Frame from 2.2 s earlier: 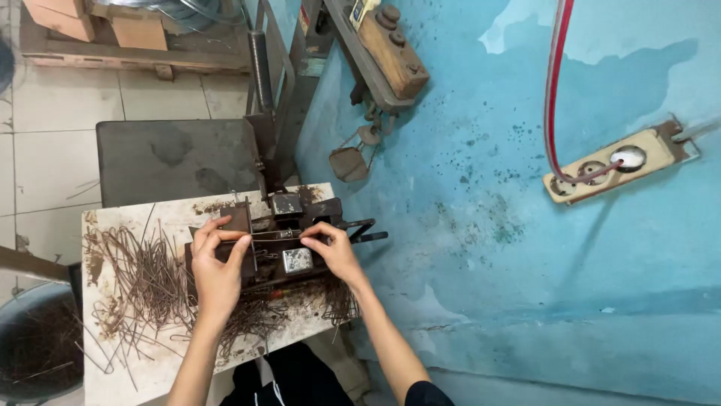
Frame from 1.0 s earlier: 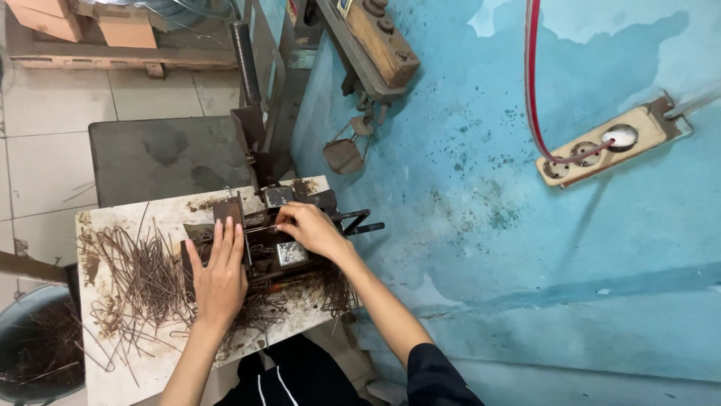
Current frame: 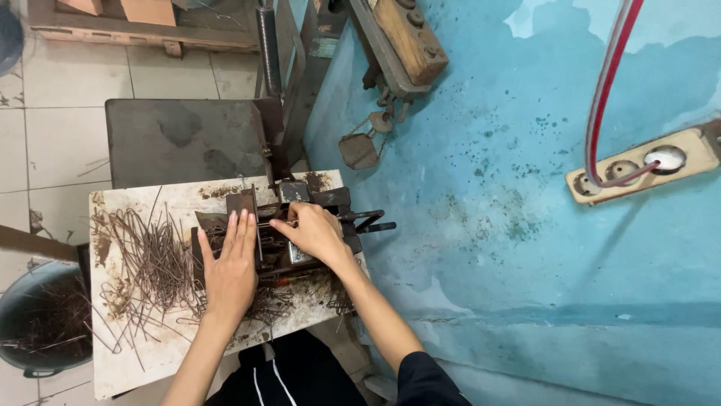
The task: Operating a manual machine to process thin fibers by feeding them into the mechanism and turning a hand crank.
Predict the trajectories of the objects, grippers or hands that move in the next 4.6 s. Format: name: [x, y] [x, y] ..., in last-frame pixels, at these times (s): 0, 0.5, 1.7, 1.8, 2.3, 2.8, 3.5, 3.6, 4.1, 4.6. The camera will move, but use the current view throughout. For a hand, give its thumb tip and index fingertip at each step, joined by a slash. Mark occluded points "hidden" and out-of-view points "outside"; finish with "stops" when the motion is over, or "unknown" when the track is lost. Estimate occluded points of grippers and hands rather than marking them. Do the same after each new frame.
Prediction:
black metal hand crank: [367, 223] [367, 223] [365, 217] [368, 221] [369, 218] [371, 218] [368, 217] [368, 218] [379, 176] [365, 218]
left hand: [240, 256]/[253, 216] [238, 250]/[253, 217] [267, 260]/[270, 221] [269, 262]/[271, 224] [267, 257]/[272, 228] [269, 256]/[269, 217] [277, 254]/[256, 215] stops
right hand: [274, 224]/[294, 229] [274, 230]/[286, 229] [374, 211]/[388, 200] [379, 209]/[383, 207] [378, 206]/[374, 212] [378, 207]/[373, 212] [370, 204]/[360, 210] [366, 203]/[370, 231] [368, 208]/[365, 190] [361, 211]/[360, 240]

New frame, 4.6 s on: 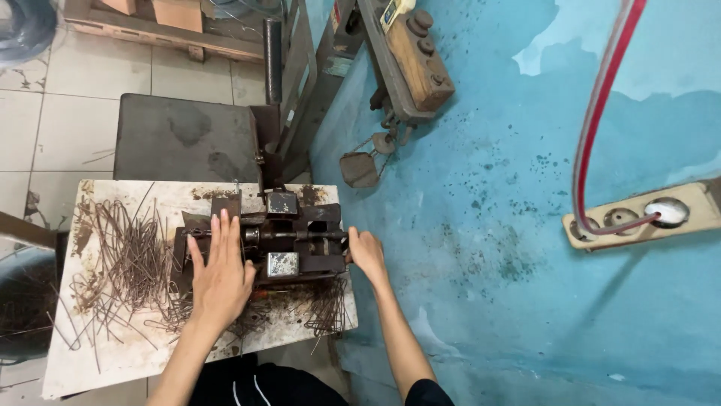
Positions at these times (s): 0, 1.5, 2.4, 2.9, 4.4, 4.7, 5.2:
black metal hand crank: [351, 238] [349, 239] [358, 196] [349, 248] [353, 268] [368, 265] [360, 197]
hinged clamp lever with black handle: [272, 106] [287, 248] [286, 240] stops
left hand: [247, 262]/[238, 221] [297, 376]/[329, 304] [319, 296]/[343, 251] [314, 290]/[338, 241] [305, 285]/[335, 239] [297, 290]/[336, 241] [326, 288]/[332, 244]
right hand: [348, 230]/[343, 261] [347, 268]/[348, 247] [368, 171]/[383, 132] [353, 278]/[354, 259] [366, 307]/[362, 294] [399, 294]/[399, 289] [368, 178]/[392, 147]

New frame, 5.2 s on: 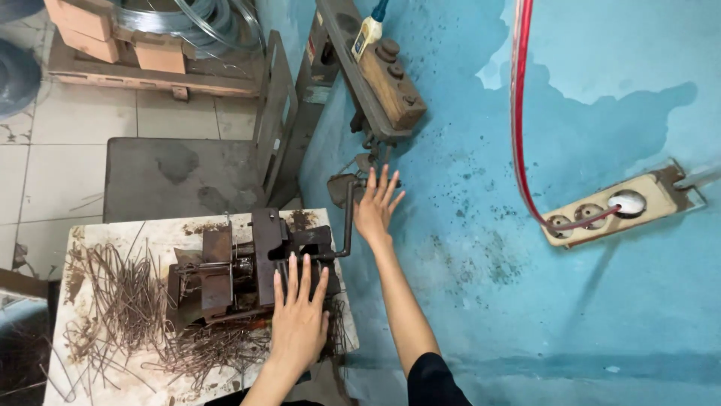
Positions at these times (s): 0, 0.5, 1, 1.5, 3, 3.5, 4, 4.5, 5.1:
black metal hand crank: [349, 219] [343, 257] [353, 293] [362, 239] [354, 217] [344, 264] [342, 268] [348, 266] [354, 265]
hinged clamp lever with black handle: [278, 265] [277, 267] [277, 266] [276, 266] [277, 263] [276, 264] [282, 263] [261, 151] [254, 142]
left hand: [325, 311]/[326, 266] [307, 309]/[323, 270] [306, 311]/[320, 269] [307, 314]/[322, 272] [317, 315]/[322, 277] [324, 315]/[323, 278] [250, 284]/[258, 270] [280, 305]/[287, 282] [313, 288]/[298, 255]
right hand: [355, 199]/[374, 168] [337, 257]/[337, 248] [368, 321]/[370, 319] [394, 209]/[406, 212] [379, 190]/[376, 177] [346, 284]/[340, 273] [277, 361]/[290, 337] [242, 124]/[254, 115] [340, 230]/[338, 230]

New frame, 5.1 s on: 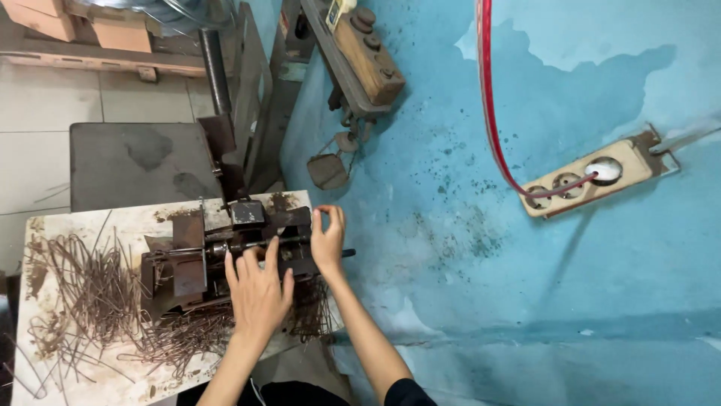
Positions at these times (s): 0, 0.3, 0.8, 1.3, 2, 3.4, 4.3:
thin bent rusty wire: [187, 253] [187, 253] [187, 253] [227, 247] [233, 246] [227, 238] hidden
left hand: [290, 270]/[274, 237] [274, 262]/[281, 230] [280, 259]/[281, 236] [217, 254]/[216, 254] [226, 251]/[218, 242] [215, 246]/[212, 240] [135, 333]/[129, 324]
right hand: [318, 211]/[317, 211] [320, 223]/[315, 239] [347, 221]/[330, 230] [254, 239]/[251, 234] [254, 238]/[250, 239] [244, 247]/[241, 242] [124, 332]/[124, 316]

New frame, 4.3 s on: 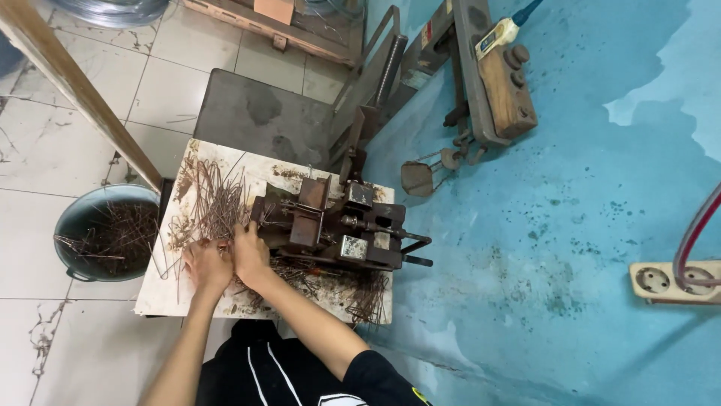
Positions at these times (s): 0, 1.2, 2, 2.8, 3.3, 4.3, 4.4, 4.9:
thin bent rusty wire: hidden [318, 215] [337, 215] [323, 213] [329, 208] [342, 212] stops
left hand: [228, 255]/[224, 246] [304, 235]/[311, 236] [332, 236]/[338, 216] [319, 231]/[338, 222] [317, 225]/[319, 196] [308, 231]/[321, 205] [308, 230]/[321, 203] [301, 230]/[326, 199]
right hand: [231, 250]/[234, 238] [332, 193]/[329, 189] [356, 199]/[343, 205] [342, 200]/[333, 207] [344, 213]/[344, 212] [369, 219]/[376, 221] [363, 216]/[368, 218] [354, 211]/[364, 224]

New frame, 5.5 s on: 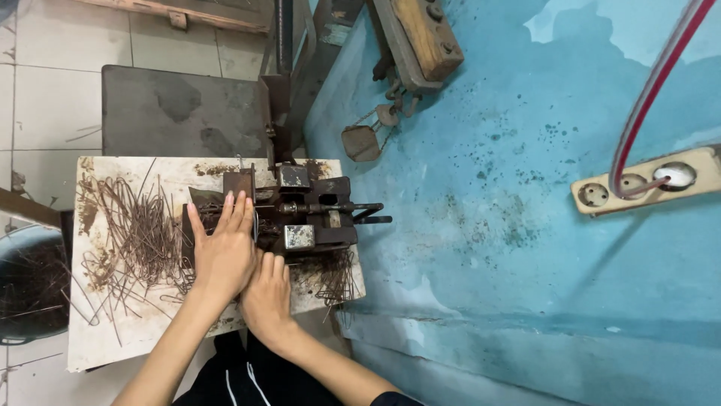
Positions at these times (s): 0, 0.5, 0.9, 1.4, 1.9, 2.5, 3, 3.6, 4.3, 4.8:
black metal hand crank: [367, 213] [366, 211] [363, 210] [364, 208] [360, 210] [361, 177] [360, 212] [360, 213] [354, 215] [362, 241]
hinged clamp lever with black handle: [282, 77] [282, 77] [282, 77] [282, 77] [282, 77] [282, 77] [282, 77] [281, 83] [319, 202] [308, 213]
left hand: [257, 234]/[249, 200] [257, 239]/[265, 207] [260, 241]/[265, 207] [259, 236]/[264, 208] [258, 236]/[249, 198] [258, 239]/[248, 202] [263, 237]/[248, 200] [284, 88]/[271, 85] [363, 291]/[367, 278] [379, 299]/[375, 249]
right hand: [259, 274]/[256, 259] [359, 212]/[372, 203] [372, 205]/[372, 202] [373, 203]/[370, 200] [366, 206]/[362, 200] [367, 199]/[365, 185] [364, 198]/[355, 213] [367, 203]/[355, 211] [357, 244]/[357, 217] [377, 271]/[379, 269]

